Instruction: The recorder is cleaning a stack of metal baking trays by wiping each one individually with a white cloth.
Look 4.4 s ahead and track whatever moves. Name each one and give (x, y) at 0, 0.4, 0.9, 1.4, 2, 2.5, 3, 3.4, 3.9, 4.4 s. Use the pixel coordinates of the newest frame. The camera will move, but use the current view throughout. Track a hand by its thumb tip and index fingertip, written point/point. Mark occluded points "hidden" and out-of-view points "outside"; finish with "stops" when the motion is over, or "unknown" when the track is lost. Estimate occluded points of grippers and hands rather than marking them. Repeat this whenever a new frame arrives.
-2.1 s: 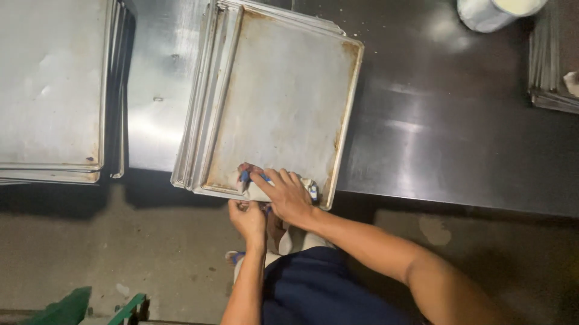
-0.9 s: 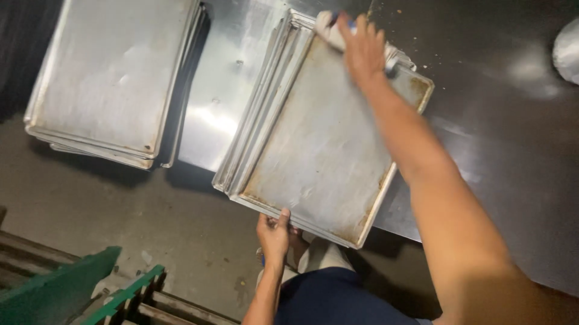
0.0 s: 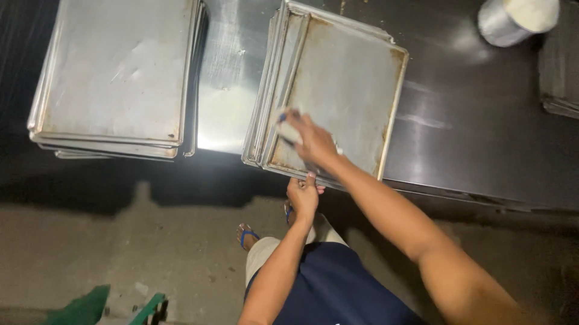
white cloth with blue print: (297, 134) (366, 188) (401, 68) (399, 143) (378, 125) (409, 178) (408, 138) (372, 90) (264, 178) (324, 83)
metal baking tray with brown stains: (337, 101) (332, 101) (352, 87) (408, 67) (355, 100) (371, 128) (406, 83) (373, 127) (368, 131) (329, 155)
left hand: (308, 172)/(308, 175) (310, 171)/(305, 170) (310, 169)/(305, 172) (313, 157)/(301, 128) (296, 137)/(280, 111) (351, 186)/(343, 148) (339, 149)/(340, 151) (304, 189)/(299, 173) (319, 208)/(312, 188) (267, 217)/(268, 209)
right hand: (298, 141)/(287, 113) (362, 195)/(353, 170) (399, 76)/(406, 55) (402, 130)/(398, 130) (377, 126)/(390, 119) (410, 171)/(414, 165) (407, 156)/(422, 148) (374, 101)/(369, 78) (278, 167)/(262, 147) (332, 97)/(317, 69)

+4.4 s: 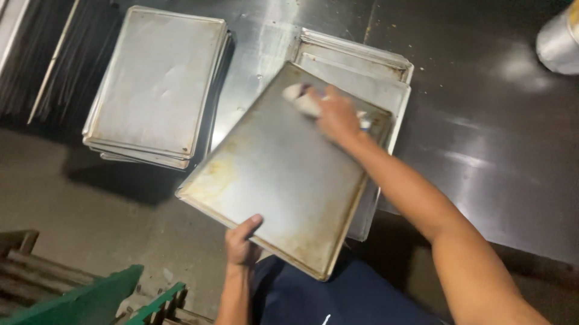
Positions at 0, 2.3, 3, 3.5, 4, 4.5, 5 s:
white cloth with blue print: (317, 104) (344, 158) (343, 161) (345, 160) (360, 163) (360, 169) (355, 172)
metal baking tray with brown stains: (291, 167) (221, 77) (216, 83) (165, 85) stops
shiny silver baking tray: (366, 95) (366, 95) (366, 95) (366, 95) (366, 95) (366, 95) (437, 111)
left hand: (254, 220)/(258, 213) (210, 143)/(209, 121) (207, 149)/(206, 126) unknown
right hand: (324, 116)/(310, 92) (334, 163)/(352, 146) (333, 164)/(350, 150) (332, 165)/(352, 150) (347, 170)/(363, 150) (344, 178)/(364, 158) (341, 184)/(359, 161)

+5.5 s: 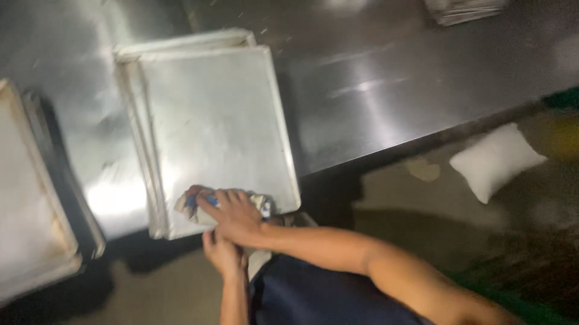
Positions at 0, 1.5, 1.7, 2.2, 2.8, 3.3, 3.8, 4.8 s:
white cloth with blue print: (215, 204) (152, 49) (151, 72) (196, 220) (296, 176) (275, 37) (361, 130) (222, 122)
shiny silver baking tray: (217, 135) (201, 146) (207, 146) (216, 126) (214, 131) (201, 126) (221, 153) (201, 214)
left hand: (220, 222)/(218, 220) (208, 227)/(175, 238) (210, 223)/(178, 232) (234, 207)/(213, 204) (210, 206)/(180, 214) (200, 223)/(162, 230) (246, 231)/(247, 202) (213, 289)/(216, 292)
right hand: (220, 227)/(199, 196) (156, 51)/(124, 32) (156, 78)/(131, 55) (208, 228)/(178, 215) (293, 180)/(287, 155) (265, 37)/(268, 25) (359, 116)/(360, 109) (227, 125)/(202, 110)

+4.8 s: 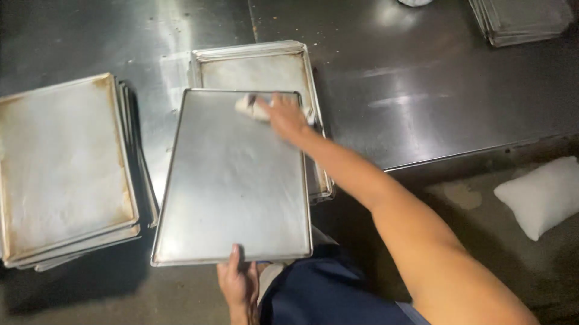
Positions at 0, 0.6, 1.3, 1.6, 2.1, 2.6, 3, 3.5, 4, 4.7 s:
white cloth with blue print: (267, 110) (182, 203) (241, 144) (291, 197) (300, 175) (250, 178) (240, 218) (276, 68) (261, 58) (203, 186)
shiny silver baking tray: (237, 176) (247, 165) (77, 177) (38, 162) (61, 183) (53, 172) stops
dented baking tray with rusty corners: (255, 77) (255, 77) (255, 77) (255, 77) (255, 77) (255, 77) (235, 145) (245, 147) (235, 139) (238, 142)
left hand: (233, 248)/(235, 252) (242, 241)/(236, 225) (64, 270)/(72, 262) outside (80, 254)/(75, 228) (235, 231)/(242, 230) (234, 234)/(231, 231) (228, 239)/(230, 239) outside (219, 230)/(217, 227)
right hand: (271, 113)/(254, 98) (192, 174)/(184, 168) (230, 149)/(235, 135) (283, 192)/(289, 181) (294, 175)/(304, 158) (240, 191)/(239, 166) (230, 236)/(222, 214) (272, 73)/(267, 54) (262, 65)/(254, 43) (200, 192)/(180, 184)

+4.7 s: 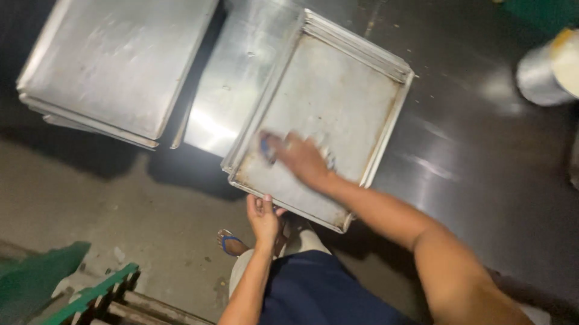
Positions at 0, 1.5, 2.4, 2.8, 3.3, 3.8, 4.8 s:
white cloth with blue print: (288, 151) (364, 184) (401, 41) (290, 151) (425, 249) (328, 218) (239, 183)
dented baking tray with rusty corners: (321, 125) (333, 111) (330, 127) (334, 125) (329, 155) (296, 112) (297, 162)
left hand: (268, 195)/(266, 191) (287, 180)/(258, 169) (283, 192)/(258, 179) (283, 198)/(266, 185) (310, 238)/(332, 222) (252, 190)/(270, 192) (267, 237)/(264, 212)
right hand: (282, 154)/(269, 137) (357, 178)/(367, 160) (379, 41)/(382, 23) (283, 157)/(279, 135) (443, 252)/(439, 238) (330, 246)/(347, 230) (242, 187)/(224, 164)

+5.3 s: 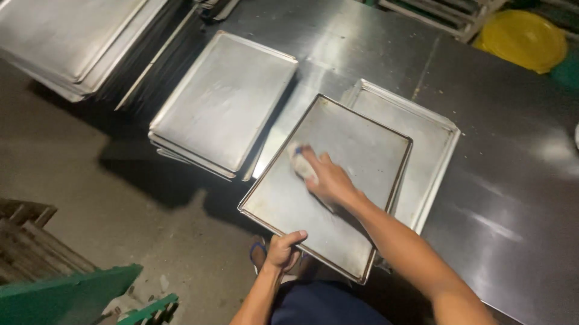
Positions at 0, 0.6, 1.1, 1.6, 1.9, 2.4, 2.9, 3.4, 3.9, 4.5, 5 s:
white cloth with blue print: (309, 172) (387, 202) (433, 220) (388, 191) (371, 194) (375, 193) (446, 97) (357, 135) (358, 101) (422, 246) (503, 297)
dented baking tray with rusty corners: (330, 185) (235, 84) (238, 96) (221, 88) stops
grey metal baking tray: (418, 140) (418, 140) (418, 140) (418, 140) (385, 150) (381, 151) (381, 145) (375, 156) (378, 148) (385, 145) (378, 164)
left hand: (300, 234)/(303, 224) (196, 135)/(212, 108) (225, 163)/(231, 130) (340, 223)/(340, 226) (337, 210)/(337, 215) (342, 208)/(337, 211) (341, 206)/(334, 205) (333, 213)/(322, 209) (336, 204)/(320, 197) (335, 211)/(328, 196) (362, 229)/(386, 215)
right hand: (312, 182)/(309, 148) (382, 201)/(395, 188) (419, 219)/(439, 204) (381, 204)/(388, 176) (367, 208)/(370, 180) (381, 214)/(374, 185) (448, 111)/(440, 87) (362, 136)/(352, 129) (356, 110)/(359, 87) (423, 257)/(421, 233) (501, 292)/(510, 282)

